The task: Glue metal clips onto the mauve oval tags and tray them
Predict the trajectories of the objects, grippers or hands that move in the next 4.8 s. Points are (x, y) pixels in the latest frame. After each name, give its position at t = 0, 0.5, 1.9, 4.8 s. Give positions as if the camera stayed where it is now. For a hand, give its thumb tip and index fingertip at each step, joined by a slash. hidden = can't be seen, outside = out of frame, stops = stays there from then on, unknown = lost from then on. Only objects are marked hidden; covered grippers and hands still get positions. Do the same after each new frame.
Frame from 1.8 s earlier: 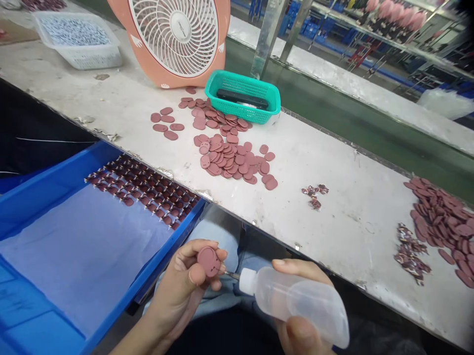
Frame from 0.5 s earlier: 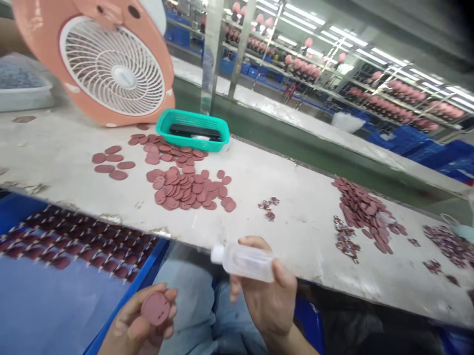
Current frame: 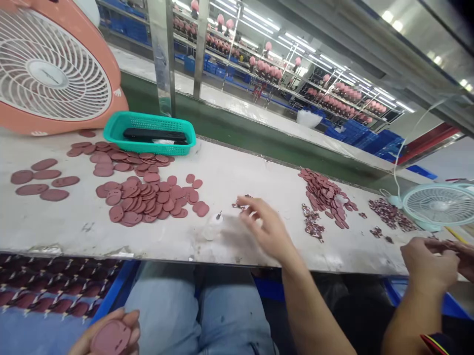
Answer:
small metal clip: (250, 200) (254, 198) outside outside
right hand: (237, 217)/(234, 199) (251, 201)/(252, 200) outside unknown

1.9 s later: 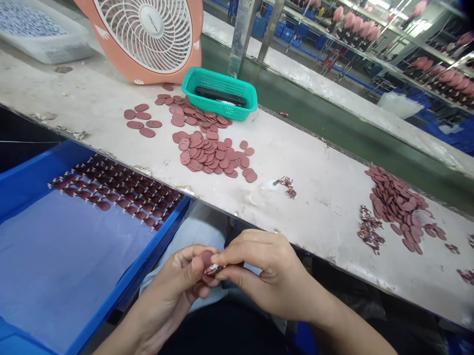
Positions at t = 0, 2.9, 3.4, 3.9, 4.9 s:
translucent glue bottle: (261, 193) (261, 193) (261, 193) (261, 193) (241, 239)
mauve oval tag: (208, 261) (105, 223) (109, 214) (106, 213) (91, 206)
small metal clip: (213, 268) (100, 221) (105, 213) (102, 211) (87, 204)
small metal clip: hidden hidden (314, 161) (306, 185) (306, 185)
left hand: (209, 253)/(216, 258) (102, 216)/(101, 224) (114, 209)/(106, 212) (178, 157)/(178, 154) (181, 239)/(188, 231)

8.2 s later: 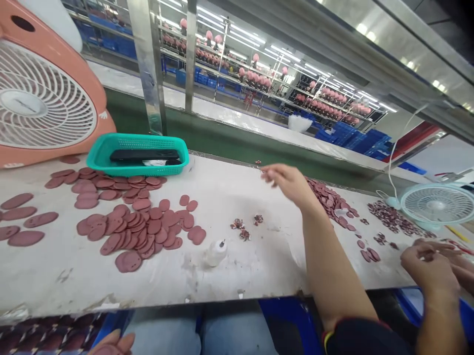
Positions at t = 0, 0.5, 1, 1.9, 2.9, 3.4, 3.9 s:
small metal clip: (258, 164) (267, 162) (223, 325) hidden outside outside outside
right hand: (266, 174)/(258, 173) (263, 158)/(265, 156) (225, 310)/(222, 299) outside outside outside outside

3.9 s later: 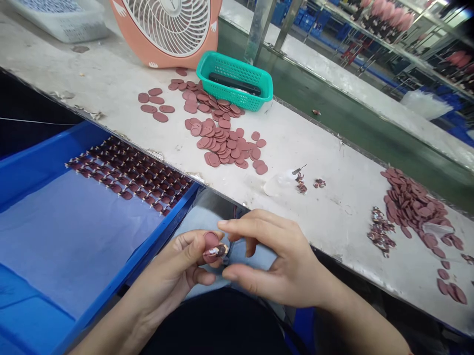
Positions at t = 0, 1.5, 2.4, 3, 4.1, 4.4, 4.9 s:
translucent glue bottle: (279, 183) (279, 183) (279, 183) (273, 199) (281, 271) (274, 268) (273, 266)
mauve oval tag: (212, 246) (126, 202) (129, 200) stops
small metal clip: (216, 252) (121, 202) (126, 199) (129, 196) stops
mauve oval tag: hidden hidden hidden (230, 191) (194, 237) stops
left hand: (210, 236)/(218, 247) (130, 205)/(125, 204) (176, 160)/(176, 155) (227, 183)/(226, 188) (186, 241)/(202, 225) (188, 242)/(203, 226) (189, 239)/(203, 225)
right hand: (222, 274)/(215, 231) (220, 224)/(211, 218) (277, 197)/(308, 179) (255, 202)/(262, 195) (278, 300)/(259, 242) (261, 307)/(258, 240) (265, 300)/(258, 241)

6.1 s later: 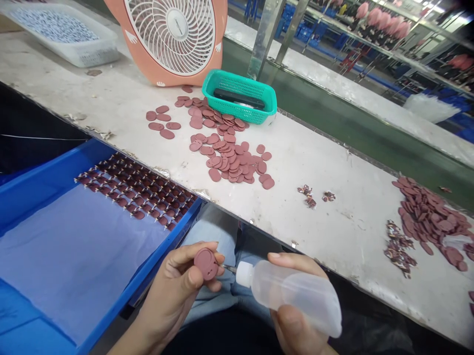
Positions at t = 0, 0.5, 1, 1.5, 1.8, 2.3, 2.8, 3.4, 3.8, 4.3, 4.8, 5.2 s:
translucent glue bottle: (293, 292) (303, 250) (277, 205) stops
mauve oval tag: (206, 263) (200, 255) (209, 253) (218, 251) (233, 273) (229, 280) (226, 274) (223, 300) (218, 290) (216, 286) (212, 271) (211, 266)
small metal clip: (328, 196) (328, 196) (328, 196) (341, 196) (264, 261) (240, 272) (233, 278) (233, 336) (226, 316) (224, 305) (217, 272) (216, 268)
left hand: (204, 269)/(213, 247) (201, 252)/(200, 237) unknown
right hand: (286, 315)/(276, 258) (350, 251)/(288, 228) (304, 207)/(304, 184) (341, 198)/(340, 197) (268, 270)/(263, 258) (239, 286)/(235, 274) (237, 285)/(232, 281) (239, 331)/(232, 325) (234, 315)/(227, 313) (229, 306)/(221, 307) (235, 287)/(226, 257) (223, 277)/(212, 263)

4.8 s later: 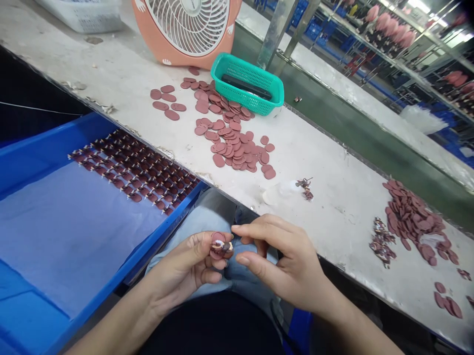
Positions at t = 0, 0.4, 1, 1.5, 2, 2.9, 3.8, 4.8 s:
translucent glue bottle: (280, 193) (280, 193) (280, 193) (280, 193) (280, 193) (262, 214) (302, 272) (296, 261)
mauve oval tag: (218, 245) (216, 241) (178, 209) (138, 207) (144, 201) stops
small metal clip: (221, 247) (220, 242) (165, 215) (132, 204) (141, 198) stops
mauve oval tag: (218, 161) (218, 161) (218, 161) (218, 161) (218, 161) (229, 223) (213, 237) (212, 235)
left hand: (218, 239)/(225, 242) (209, 228)/(227, 243) (175, 217)/(172, 223) (138, 207)/(132, 209) (140, 188)/(133, 184) (232, 225)/(229, 219) (212, 241)/(214, 224) (208, 240)/(211, 223)
right hand: (238, 259)/(232, 232) (227, 251)/(217, 238) (182, 233)/(178, 222) (217, 239)/(211, 233) (262, 223)/(275, 211) (233, 225)/(244, 215) (311, 313)/(284, 250) (306, 280)/(285, 239)

